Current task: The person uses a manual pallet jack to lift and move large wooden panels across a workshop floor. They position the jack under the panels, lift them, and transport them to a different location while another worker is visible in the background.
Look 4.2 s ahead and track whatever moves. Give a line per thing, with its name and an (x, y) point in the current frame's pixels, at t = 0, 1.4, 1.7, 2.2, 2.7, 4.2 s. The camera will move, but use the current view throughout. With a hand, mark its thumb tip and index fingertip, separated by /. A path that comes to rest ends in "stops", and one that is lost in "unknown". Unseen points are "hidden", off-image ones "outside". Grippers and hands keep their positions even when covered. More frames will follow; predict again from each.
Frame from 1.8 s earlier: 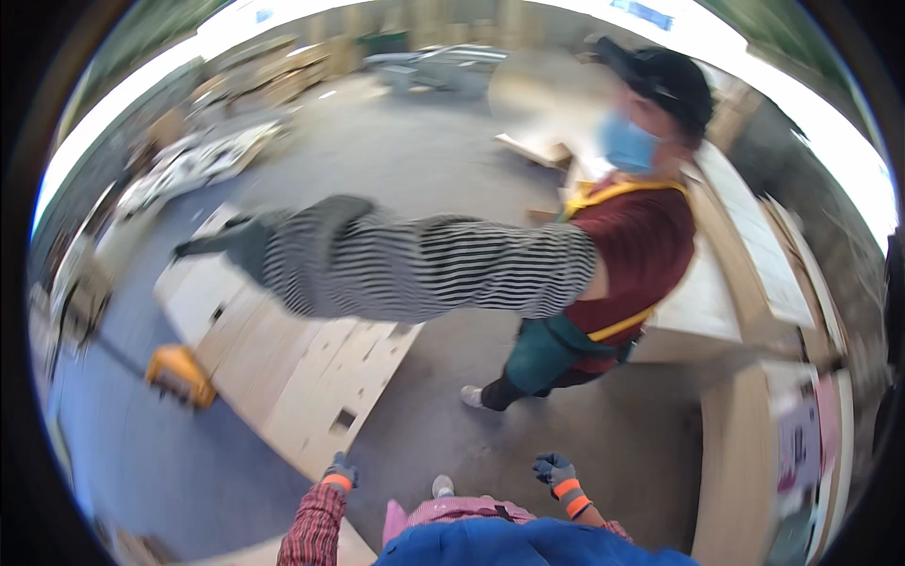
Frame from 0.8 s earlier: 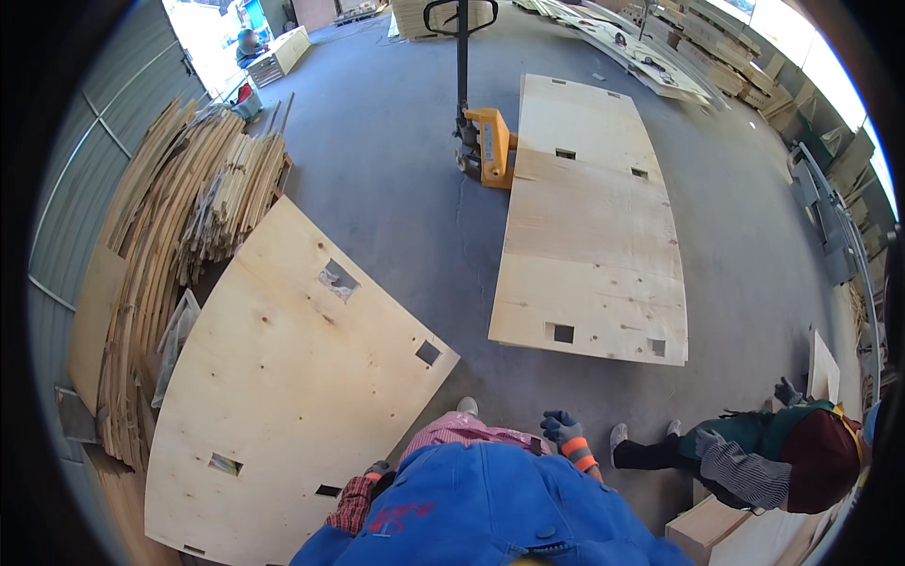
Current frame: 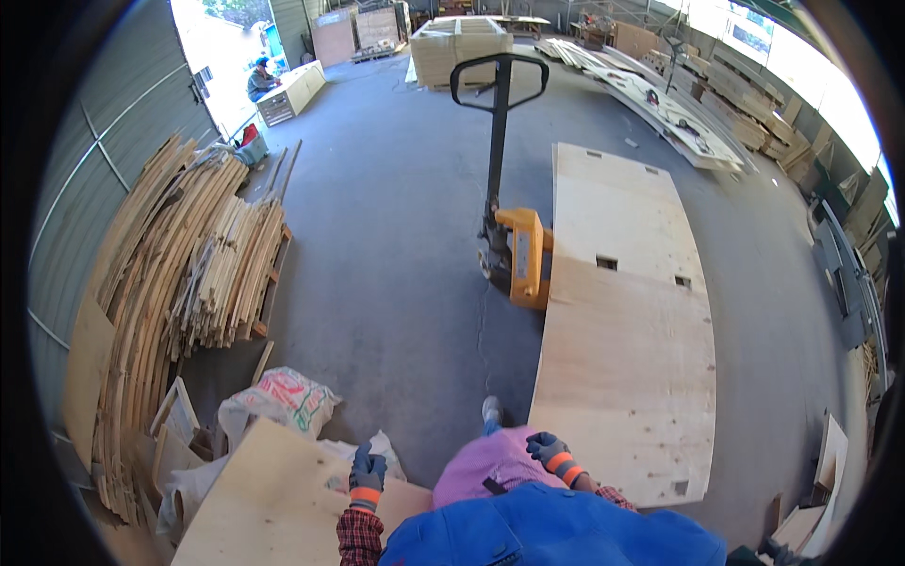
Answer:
yellow manual pallet jack: (516, 255) (514, 217) (518, 224) (521, 223) (520, 223) (525, 214)
left hand: (380, 459)/(371, 446) (438, 104)/(441, 98) (517, 88)/(526, 77) (568, 102)/(569, 99) (571, 106)/(568, 101) (601, 115)/(600, 118)
right hand: (529, 440)/(528, 436) (442, 100)/(450, 97) (442, 101)/(449, 100) (461, 97)/(468, 98) (463, 103)/(468, 103) (469, 106)/(480, 104)

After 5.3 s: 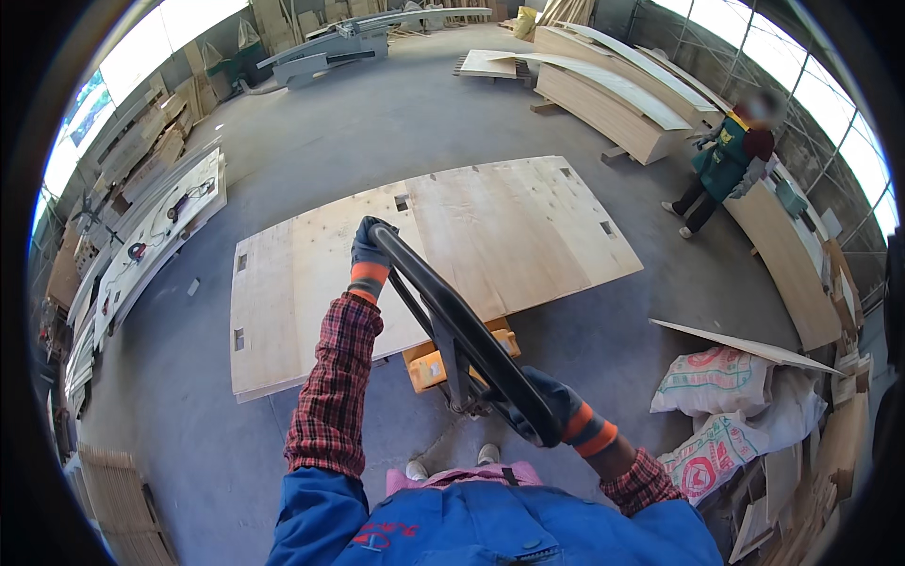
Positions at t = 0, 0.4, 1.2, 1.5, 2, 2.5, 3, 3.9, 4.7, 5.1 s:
yellow manual pallet jack: (458, 368) (454, 360) (447, 374) (427, 398) (412, 447) (441, 460) (446, 444) (432, 419) (439, 436) (513, 437)
left hand: (377, 221)/(383, 230) (387, 206)/(396, 213) (406, 223)/(401, 212) (393, 297)/(384, 288) (390, 399)/(378, 391) (401, 353)/(382, 352) (401, 360)/(390, 358) (401, 369)/(386, 364) (390, 374)/(378, 369) (388, 420)/(379, 400)
right hand: (513, 416)/(498, 383) (510, 398)/(490, 363) (522, 395)/(513, 344) (580, 422)/(556, 380) (600, 469)/(576, 432) (608, 406)/(591, 383) (578, 406)/(561, 398) (572, 391)/(566, 388) (631, 382)/(635, 377) (622, 342)/(624, 334)

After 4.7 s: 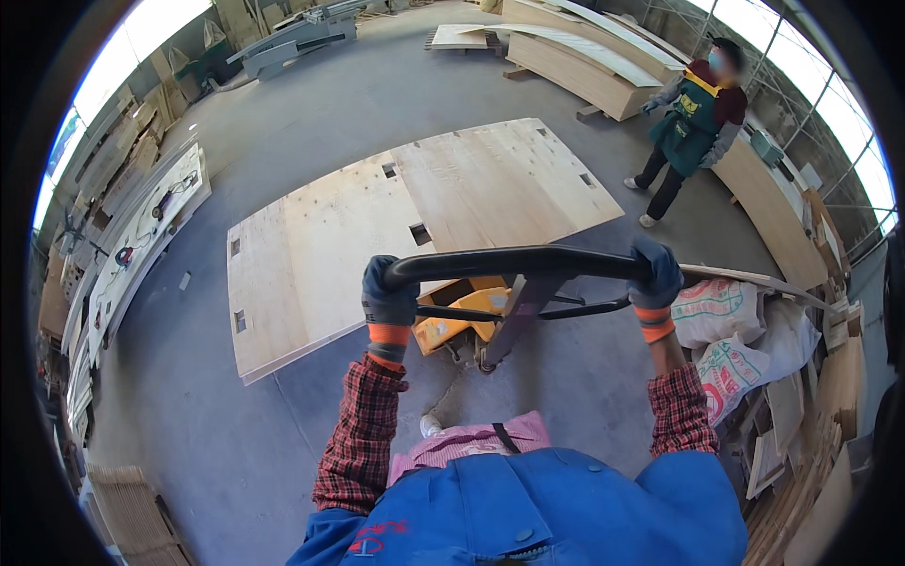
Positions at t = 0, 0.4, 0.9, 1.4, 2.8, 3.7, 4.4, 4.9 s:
yellow manual pallet jack: (470, 325) (543, 310) (585, 336) (572, 391) (571, 386) (601, 359) (611, 388) (616, 361)
left hand: (414, 277)/(403, 271) (421, 306)/(414, 278) (541, 429)/(537, 413) (557, 450)/(555, 438) (554, 446)/(552, 436) (553, 495)/(553, 486) (588, 520)/(581, 509) (569, 525)/(554, 517)
right hand: (638, 255)/(641, 246) (623, 225)/(624, 212) (669, 300)/(673, 294) (677, 323)/(682, 320) (676, 319)/(682, 315) (688, 397)/(689, 379) (642, 361)/(632, 348) (715, 330)/(715, 311)

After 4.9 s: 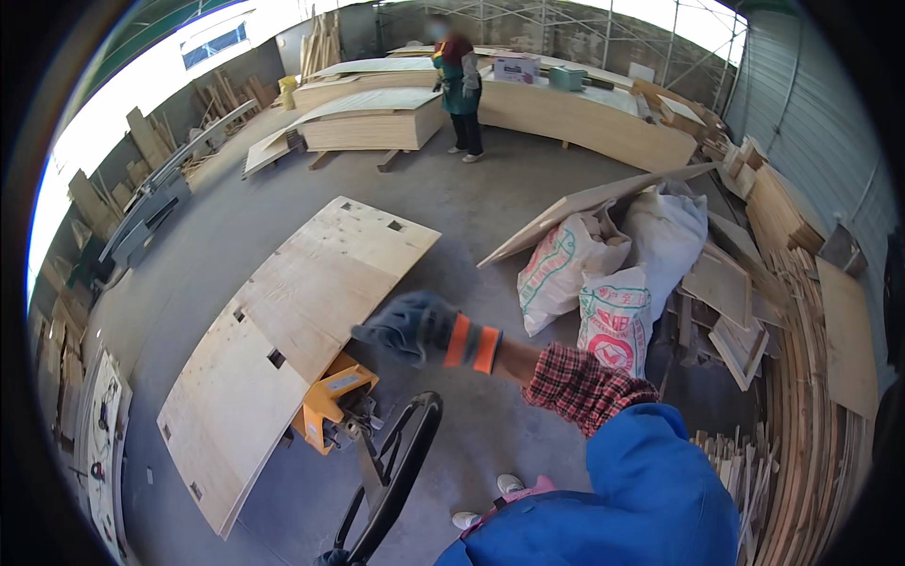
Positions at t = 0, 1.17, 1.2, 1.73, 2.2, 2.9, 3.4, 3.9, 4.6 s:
yellow manual pallet jack: (341, 406) (358, 383) (355, 385) (339, 422) (333, 429) (333, 426) (335, 429) (347, 412) (351, 415)
left hand: (362, 563)/(352, 557) (419, 551)/(404, 539) (430, 552)/(417, 543) (512, 563)/(503, 561) (536, 557)/(528, 550) (532, 559)/(525, 550) outside/(482, 561) outside/(499, 563) outside/(481, 565)
right hand: (394, 331)/(378, 314) (471, 436)/(445, 419) (480, 438)/(459, 425) (551, 461)/(547, 459) (571, 467)/(568, 467) (567, 474)/(564, 475) (535, 465)/(528, 468) (544, 480)/(532, 484) (534, 488)/(523, 494)

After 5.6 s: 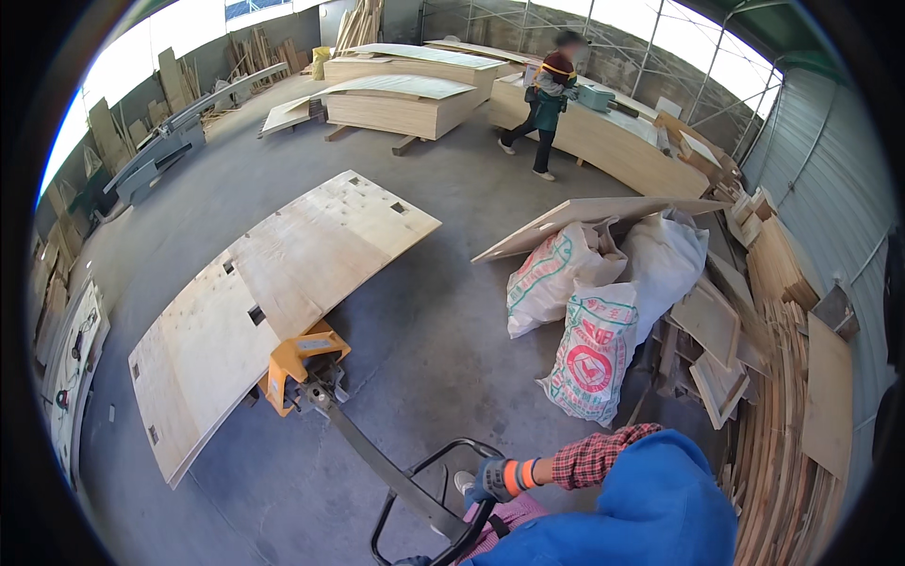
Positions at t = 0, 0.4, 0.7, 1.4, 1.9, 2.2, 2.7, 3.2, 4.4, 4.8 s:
yellow manual pallet jack: (310, 371) (313, 369) (301, 377) (287, 395) (281, 408) (291, 391) (283, 412) (275, 433) (283, 402) (280, 421)
left hand: outside/(424, 562) (416, 565)/(410, 557) (438, 565)/(429, 561) outside/(436, 558) (405, 554)/(399, 545) (458, 565)/(453, 557) (422, 548)/(421, 538) (414, 539)/(413, 530) (449, 563)/(449, 554) (447, 557)/(446, 547)
right hand: (493, 493)/(485, 496) (483, 485)/(470, 488) (493, 489)/(481, 493) (498, 483)/(495, 485) (472, 465)/(464, 465) (513, 492)/(508, 491) (456, 445)/(457, 436) (471, 436)/(460, 439) (496, 478)/(499, 472) (488, 473)/(492, 468)

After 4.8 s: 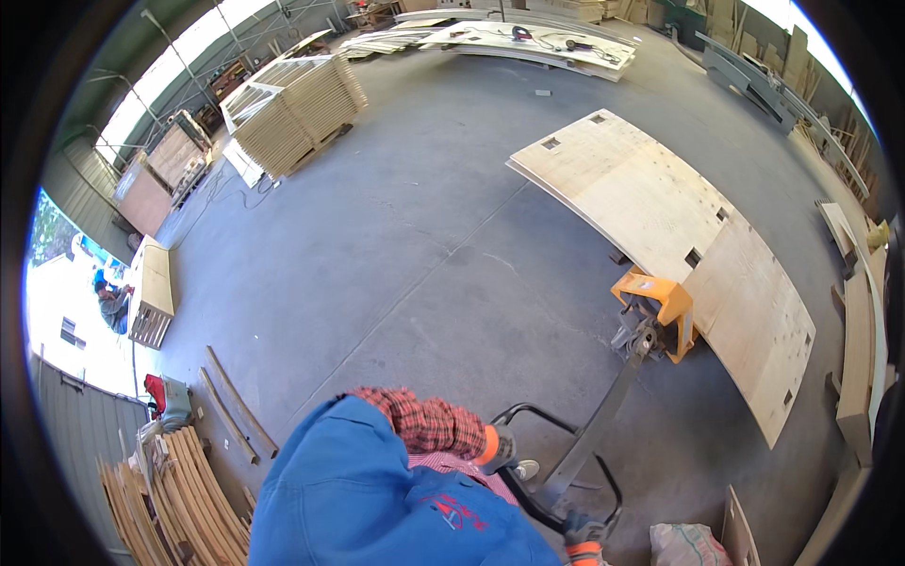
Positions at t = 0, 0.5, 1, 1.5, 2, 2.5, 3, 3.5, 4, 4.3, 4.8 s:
yellow manual pallet jack: (652, 316) (657, 316) (651, 313) (668, 315) (688, 323) (661, 308) (632, 262) (634, 193) (575, 138) (524, 113) (462, 78)
stack of plywood panels with square cutouts: (699, 238) (699, 238) (699, 238) (699, 238) (699, 238) (699, 238) (667, 186) (665, 133) (612, 92) (568, 73) (507, 46)
left hand: (491, 464)/(501, 464) (525, 447)/(534, 446) (489, 473)/(497, 475) (477, 467)/(488, 465) (519, 438)/(527, 430) (485, 446)/(494, 441) (587, 351)/(598, 349) (533, 203)/(540, 201) (508, 136)/(511, 135) (474, 112)/(476, 111) (432, 85)/(435, 85)
right hand: (569, 517)/(571, 520) (619, 499)/(614, 509) (554, 522)/(556, 520) (548, 512)/(549, 519) (613, 486)/(608, 502) (557, 503)/(557, 505) (699, 454)/(695, 455) (569, 293)/(556, 302) (476, 179)/(467, 182) (426, 145)/(419, 146) (377, 107)/(373, 110)

